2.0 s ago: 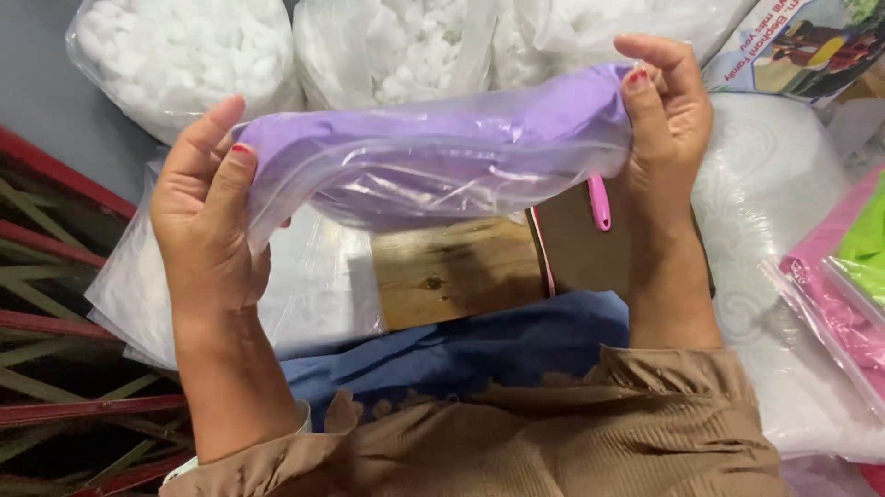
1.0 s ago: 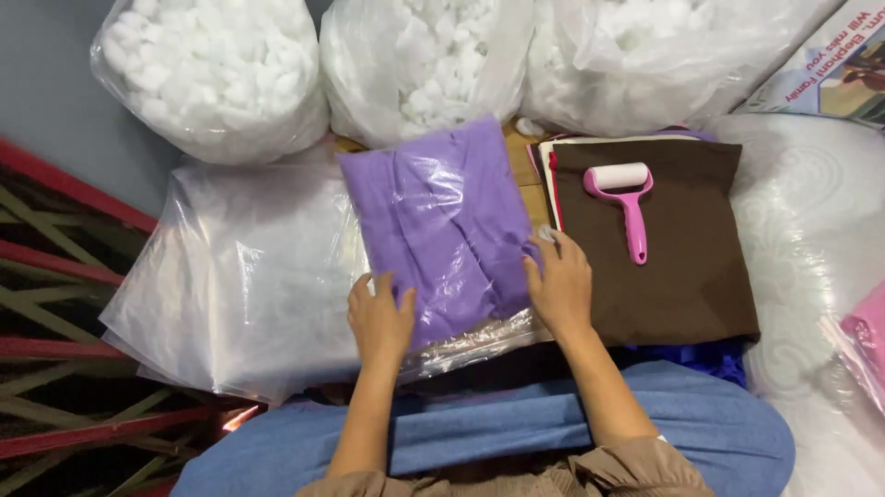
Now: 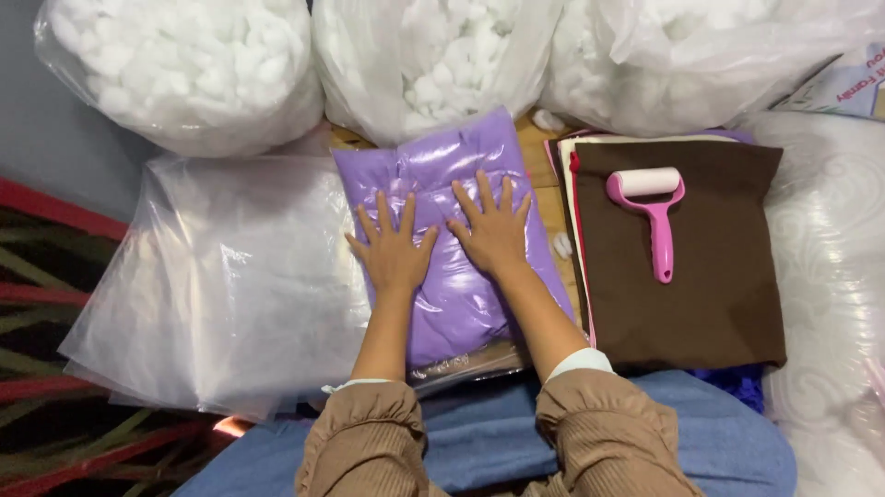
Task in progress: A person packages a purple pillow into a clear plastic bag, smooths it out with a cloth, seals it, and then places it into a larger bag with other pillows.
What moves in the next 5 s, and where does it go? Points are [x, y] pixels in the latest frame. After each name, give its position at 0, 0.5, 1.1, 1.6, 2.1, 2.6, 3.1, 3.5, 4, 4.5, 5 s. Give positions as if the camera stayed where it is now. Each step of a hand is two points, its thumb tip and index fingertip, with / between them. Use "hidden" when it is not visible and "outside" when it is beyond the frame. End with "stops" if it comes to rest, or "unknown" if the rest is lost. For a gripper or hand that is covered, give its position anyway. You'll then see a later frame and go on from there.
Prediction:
purple pillow in clear zip bag: [449, 246] [447, 253] [444, 255] [447, 235] [448, 241] [473, 243] [471, 312] [478, 334] [454, 253] [419, 225] [423, 232]
left hand: [437, 227]/[412, 197] [426, 213]/[402, 202] [423, 196]/[387, 170] [458, 289]/[431, 253] [436, 302]/[409, 271] [373, 279]/[361, 254] [225, 332]/[178, 213] [259, 332]/[228, 268] [257, 394]/[233, 371] [412, 327]/[383, 299] [445, 295]/[422, 262]
right hand: [447, 218]/[454, 181] [451, 209]/[457, 189] [456, 199]/[459, 164] [484, 277]/[492, 239] [495, 291]/[502, 254] [598, 234]/[600, 219] [700, 308]/[683, 175] [703, 285]/[726, 189] [683, 261]/[723, 185] [520, 269]/[521, 244] [452, 278]/[461, 240]

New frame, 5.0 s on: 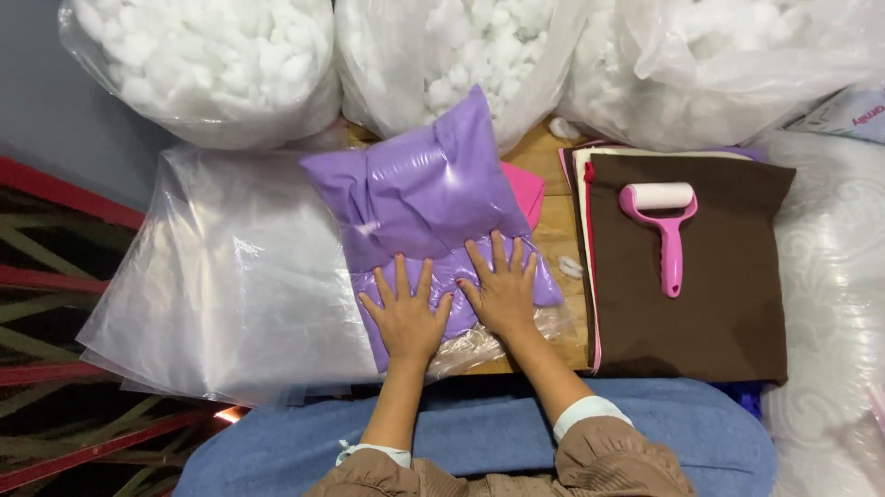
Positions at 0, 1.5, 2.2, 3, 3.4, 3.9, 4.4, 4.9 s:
purple pillow in clear zip bag: [431, 235] [430, 231] [423, 226] [436, 243] [424, 236] [445, 257] [437, 251] [459, 209]
left hand: [449, 297]/[429, 263] [426, 255]/[391, 223] [456, 364]/[452, 345] [463, 344]/[468, 328] [408, 347]/[409, 342] [441, 330]/[443, 313] [436, 341]/[422, 305] [353, 238]/[315, 187]
right hand: [457, 281]/[467, 244] [460, 239]/[465, 206] [533, 314]/[534, 297] [510, 314]/[500, 302] [529, 311]/[522, 309] [488, 329]/[490, 313] [492, 327]/[489, 292] [576, 209]/[584, 198]

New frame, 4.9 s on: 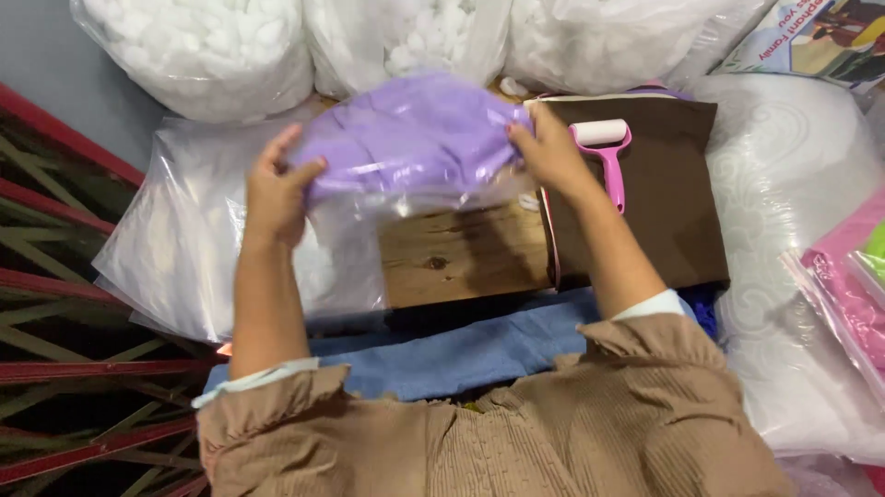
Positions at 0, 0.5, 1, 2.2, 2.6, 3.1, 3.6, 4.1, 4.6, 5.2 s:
purple pillow in clear zip bag: [412, 145] [437, 151] [419, 110] [478, 166] [511, 174] [513, 172] [518, 173] stops
left hand: [325, 168]/[294, 133] [368, 203]/[335, 167] [289, 149]/[267, 134] [343, 189]/[344, 185] [403, 221]/[400, 203] [398, 222]/[393, 208] [413, 228]/[408, 218] [423, 234]/[414, 219] [429, 234]/[418, 225] [422, 239]/[415, 230]
right hand: [507, 140]/[515, 134] [540, 175]/[551, 158] [551, 136]/[570, 90] [477, 187]/[530, 112] [462, 195]/[467, 184] [461, 207]/[463, 190] [462, 216]/[465, 201] [461, 222]/[463, 208] [458, 222]/[458, 212] [460, 215]/[451, 197]

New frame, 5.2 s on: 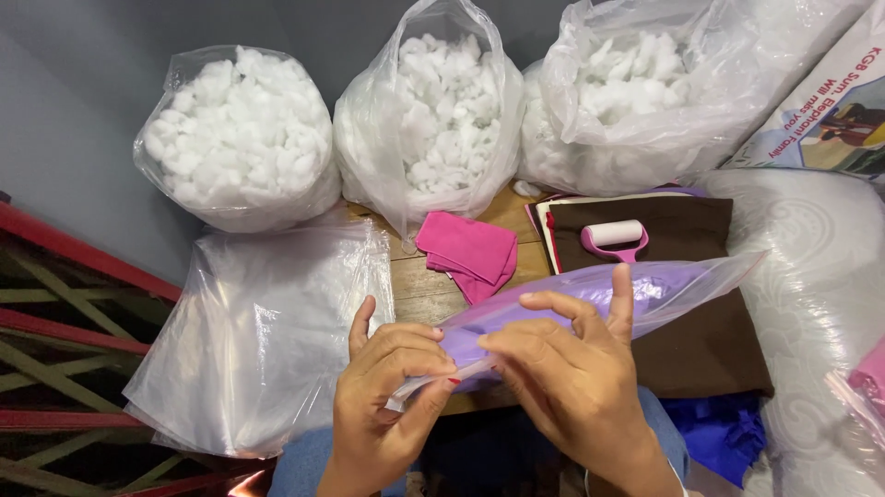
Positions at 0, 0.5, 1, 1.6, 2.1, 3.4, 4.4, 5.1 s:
purple pillow in clear zip bag: [553, 318] [548, 323] [553, 325] [533, 328] [515, 345] [510, 343] [497, 351] [484, 361]
left hand: [457, 386]/[450, 380] [464, 390]/[442, 393] [469, 392]/[455, 392] [437, 375]/[435, 361] [411, 380]/[417, 376] [448, 379]/[452, 375] [458, 374]/[462, 374] [451, 376]/[455, 377]
right hand: [494, 359]/[485, 346] [494, 374]/[494, 365] [489, 384]/[496, 379] [484, 363]/[487, 364] [484, 373]/[486, 373] [485, 371]/[492, 372] [497, 374]/[503, 372] [503, 372]/[509, 373]

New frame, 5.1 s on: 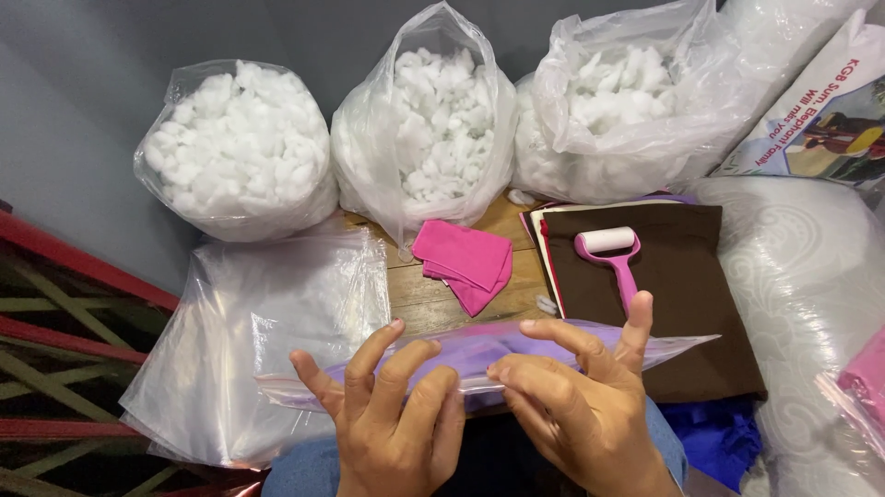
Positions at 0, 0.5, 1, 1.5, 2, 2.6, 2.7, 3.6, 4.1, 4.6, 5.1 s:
purple pillow in clear zip bag: [484, 362] [475, 366] [465, 369] [446, 371] [436, 369] [442, 369] [442, 370] [415, 385] [407, 390] [390, 396] [383, 398]
left hand: [452, 377]/[456, 378] [460, 382]/[459, 376] [462, 375]/[466, 379] [463, 369]/[470, 370] [479, 367]/[488, 373] [471, 361]/[473, 360] [480, 370]/[482, 364] [491, 375]/[492, 377] [486, 385]/[490, 383] [492, 383]/[495, 385] [496, 390]/[495, 385]
right hand: [504, 372]/[509, 373] [504, 374]/[510, 376] [495, 377]/[494, 381] [518, 365]/[528, 364] [523, 367]/[528, 370] [548, 357]/[556, 350] [550, 361]/[556, 354] [541, 375]/[566, 366] [542, 392]/[576, 361] [528, 397]/[556, 381] [534, 400]/[563, 384]

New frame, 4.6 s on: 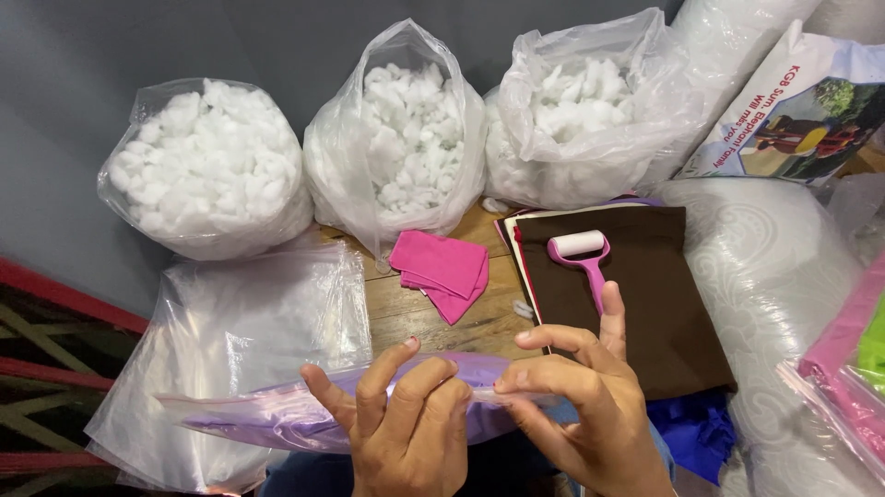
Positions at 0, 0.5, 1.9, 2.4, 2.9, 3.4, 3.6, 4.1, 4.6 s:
purple pillow in clear zip bag: [366, 403] [360, 405] [354, 411] [384, 388] [409, 366] [438, 366] [453, 368] [482, 365] [521, 365]
left hand: [467, 385]/[469, 386] [472, 392]/[469, 386] [468, 393]/[474, 392] [461, 385]/[469, 387] [442, 358]/[444, 357] [439, 353]/[444, 351] [448, 359]/[451, 357] [445, 359]/[447, 358] [450, 369]/[454, 368]
right hand: [502, 395]/[525, 377] [507, 398]/[532, 380] [512, 400]/[549, 387] [514, 387]/[514, 380] [528, 348]/[531, 342] [522, 339]/[523, 333] [515, 344]/[515, 348] [505, 351]/[510, 347] [487, 369]/[489, 359]

